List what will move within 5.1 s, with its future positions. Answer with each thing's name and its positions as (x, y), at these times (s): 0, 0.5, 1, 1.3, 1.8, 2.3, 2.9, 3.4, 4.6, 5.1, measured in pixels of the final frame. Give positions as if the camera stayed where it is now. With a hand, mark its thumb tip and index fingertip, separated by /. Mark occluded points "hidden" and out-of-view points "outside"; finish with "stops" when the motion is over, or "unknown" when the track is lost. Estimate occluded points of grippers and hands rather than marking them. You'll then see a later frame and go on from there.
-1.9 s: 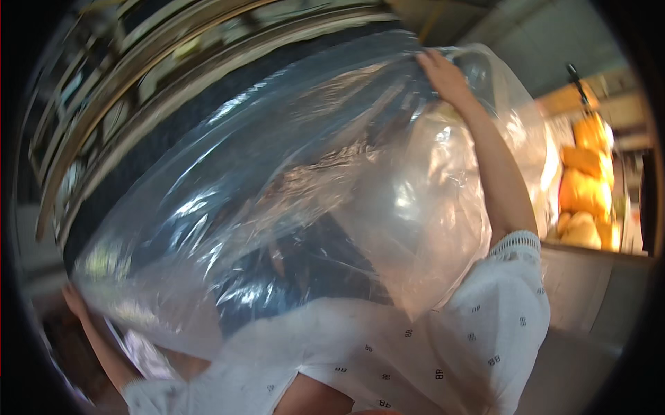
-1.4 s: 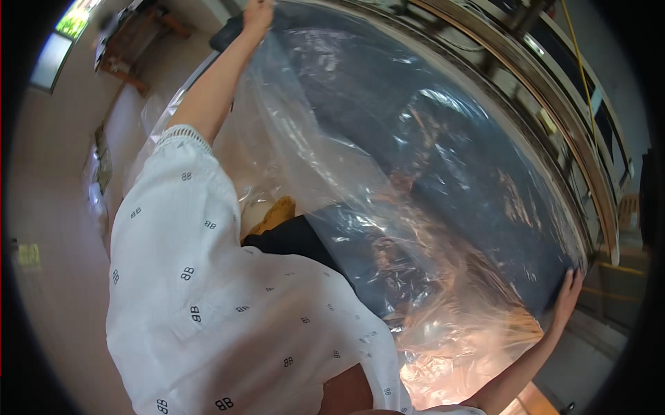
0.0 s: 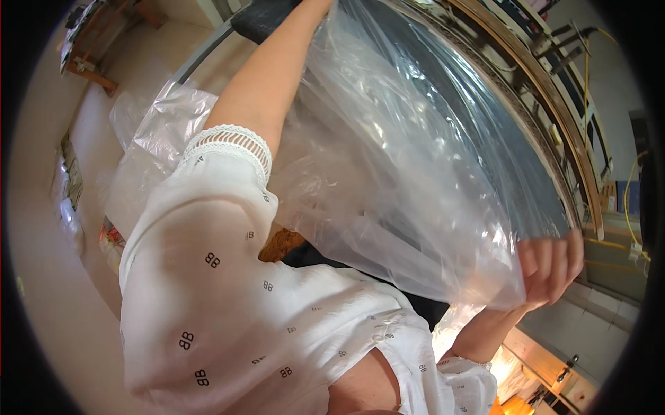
large clear plastic bag: (416, 171) (435, 185) (449, 214) (522, 271) (413, 192) (460, 217) (453, 224) (440, 239) (458, 181) (463, 182)
left hand: outside outside outside outside outside outside outside (154, 62)/(156, 58) outside outside
right hand: (563, 261)/(554, 267) (454, 219)/(441, 210) (529, 299)/(533, 285) unknown

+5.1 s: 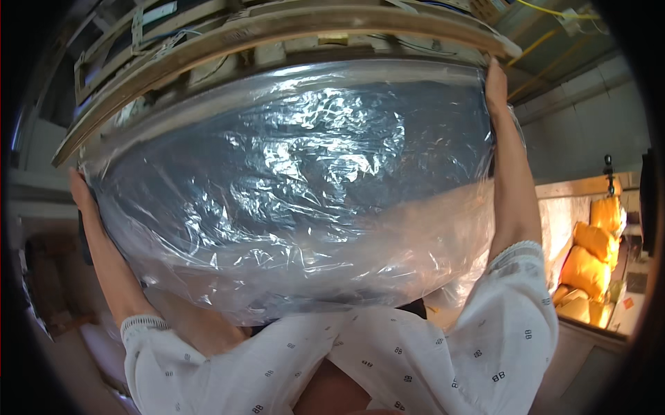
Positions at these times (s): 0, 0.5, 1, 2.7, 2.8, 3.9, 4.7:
large clear plastic bag: (301, 187) (333, 217) (318, 191) (266, 267) (274, 265) (362, 270) (356, 196)
left hand: (74, 175)/(80, 174) (114, 130)/(107, 115) (286, 181)/(279, 159) (62, 155)/(62, 129) (89, 155)/(87, 123) (86, 199)/(85, 199) (80, 202)/(80, 203)
right hand: (491, 60)/(481, 65) (502, 140)/(505, 152) (543, 138)/(535, 133) (428, 172)/(435, 183) (433, 176)/(440, 187) (539, 267)/(539, 267) (498, 105)/(510, 91)

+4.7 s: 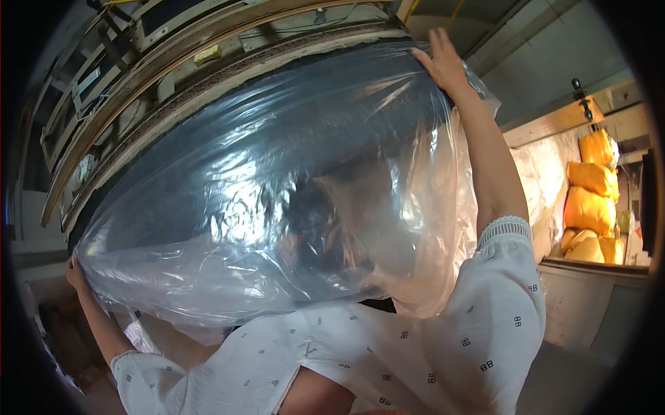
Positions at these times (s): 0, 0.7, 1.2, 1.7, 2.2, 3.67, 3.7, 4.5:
large clear plastic bag: (286, 192) (233, 210) (181, 263) (217, 278) (274, 292) (250, 248) (250, 248) (230, 214)
left hand: (71, 257)/(72, 258) (75, 225)/(77, 230) (75, 224)/(75, 228) (79, 210)/(78, 211) (87, 209)/(85, 211) (57, 301)/(56, 295) (59, 308)/(58, 301) (66, 249)/(68, 245)
right hand: (414, 54)/(426, 36) (341, 25)/(342, 16) (78, 249)/(85, 239) (625, 168)/(618, 152) (627, 182)/(632, 167) (407, 108)/(412, 106) (407, 107)/(412, 105) (401, 29)/(401, 29)

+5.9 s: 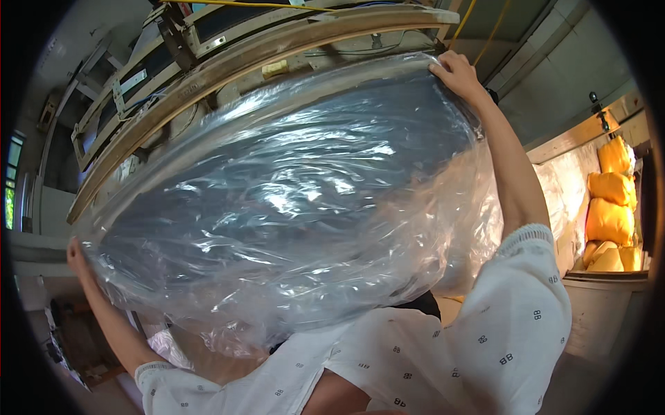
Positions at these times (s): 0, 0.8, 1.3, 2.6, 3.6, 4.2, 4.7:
large clear plastic bag: (291, 202) (359, 226) (389, 199) (243, 257) (312, 231) (325, 230) (313, 229)
left hand: (78, 240)/(79, 240) (271, 125)/(267, 124) (117, 266)/(118, 268) (130, 203)/(131, 207) (115, 222)/(114, 221) (113, 255)/(112, 255) (106, 266)/(105, 264)
right hand: (433, 64)/(440, 66) (517, 258)/(519, 256) (561, 73)/(554, 65) (182, 211)/(185, 201) (517, 143)/(513, 130) (456, 115)/(470, 113) (437, 95)/(439, 97)

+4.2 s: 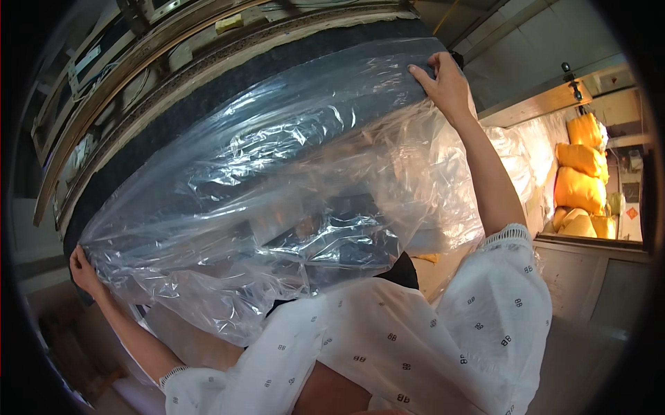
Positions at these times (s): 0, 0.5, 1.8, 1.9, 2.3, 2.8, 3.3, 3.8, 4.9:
large clear plastic bag: (286, 187) (273, 186) (238, 174) (239, 172) (238, 171) (237, 188) (268, 193) (279, 209) (247, 178)
left hand: (77, 248)/(77, 250) (71, 262)/(71, 260) (63, 199)/(62, 204) (64, 198)/(63, 206) (57, 220)/(60, 219) (34, 290)/(33, 283) (83, 345)/(85, 344) (89, 325)/(81, 325) (87, 160)/(86, 160)
right hand: (422, 67)/(437, 66) (402, 48)/(404, 51) (380, 4)/(385, 5) (383, 4)/(392, 5) outside/(406, 5) (382, 25)/(375, 30) (339, 71)/(336, 68) (341, 69)/(353, 48) (328, 9)/(333, 9)

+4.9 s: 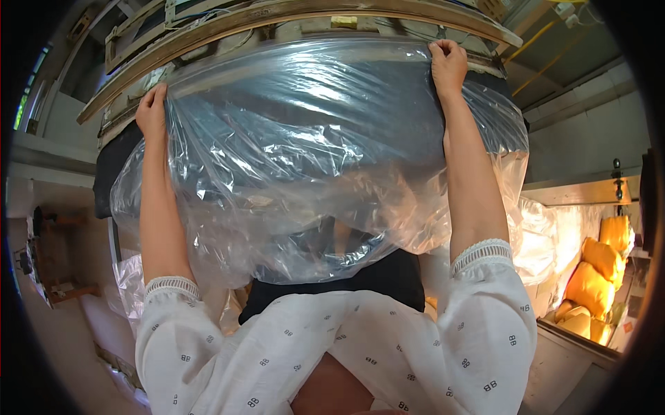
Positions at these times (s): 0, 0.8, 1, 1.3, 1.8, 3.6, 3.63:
large clear plastic bag: (312, 166) (313, 160) (313, 159) (312, 179) (357, 195) (391, 170) (396, 162)
left hand: (162, 87)/(160, 87) (147, 94)/(149, 101) (149, 100)/(151, 105) (94, 183)/(102, 179) (167, 189)/(167, 182) (98, 164)/(95, 166) (102, 161)/(99, 164)
right hand: (432, 44)/(436, 45) (456, 39)/(463, 50) (457, 41)/(460, 49) (433, 77)/(431, 75) (412, 122)/(411, 107) (577, 129)/(579, 124) (582, 118)/(585, 111)

